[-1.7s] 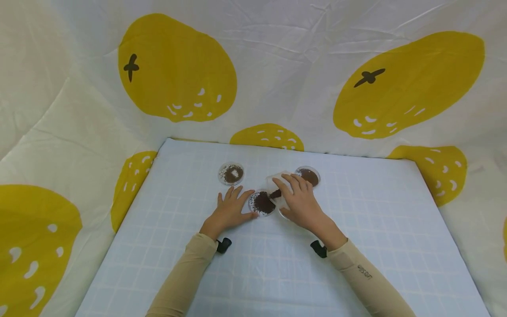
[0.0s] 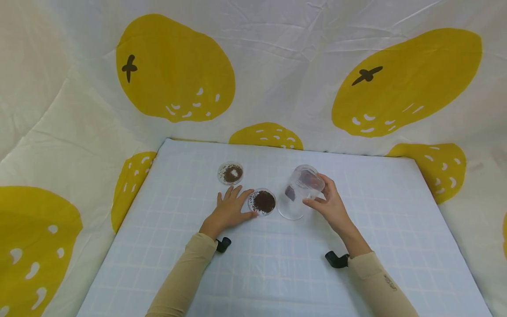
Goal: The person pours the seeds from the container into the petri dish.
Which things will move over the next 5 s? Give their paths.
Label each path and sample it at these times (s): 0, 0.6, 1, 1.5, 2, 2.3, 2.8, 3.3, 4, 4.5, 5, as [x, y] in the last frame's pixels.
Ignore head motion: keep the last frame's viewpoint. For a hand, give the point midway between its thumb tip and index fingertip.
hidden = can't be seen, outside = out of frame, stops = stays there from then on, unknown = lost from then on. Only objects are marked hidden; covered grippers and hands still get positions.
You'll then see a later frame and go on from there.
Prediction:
clear plastic seed container: [305, 185] [328, 186] [351, 185] [366, 186] stops
right hand: [312, 188] [337, 189] [362, 187] [376, 187] [377, 188] [377, 189] [382, 187] [362, 186] [327, 197] [310, 205] [303, 209]

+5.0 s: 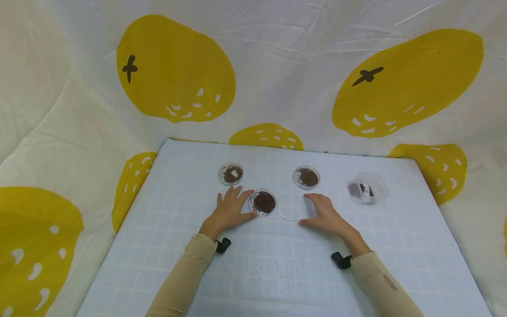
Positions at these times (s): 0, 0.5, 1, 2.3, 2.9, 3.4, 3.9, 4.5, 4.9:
clear petri dish lid: [291, 207] [291, 207] [291, 206] [290, 205] [288, 204] [285, 200] [280, 199] [274, 198] [269, 199]
right hand: [303, 210] [301, 211] [299, 210] [295, 206] [289, 202] [283, 200] [277, 198] [268, 198] [265, 200]

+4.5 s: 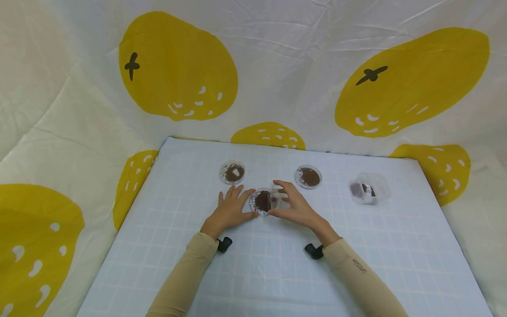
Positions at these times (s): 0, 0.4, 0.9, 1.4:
clear petri dish lid: [276, 197] [271, 199] [266, 199] [263, 201]
right hand: [270, 198] [266, 199] [262, 200] [258, 201]

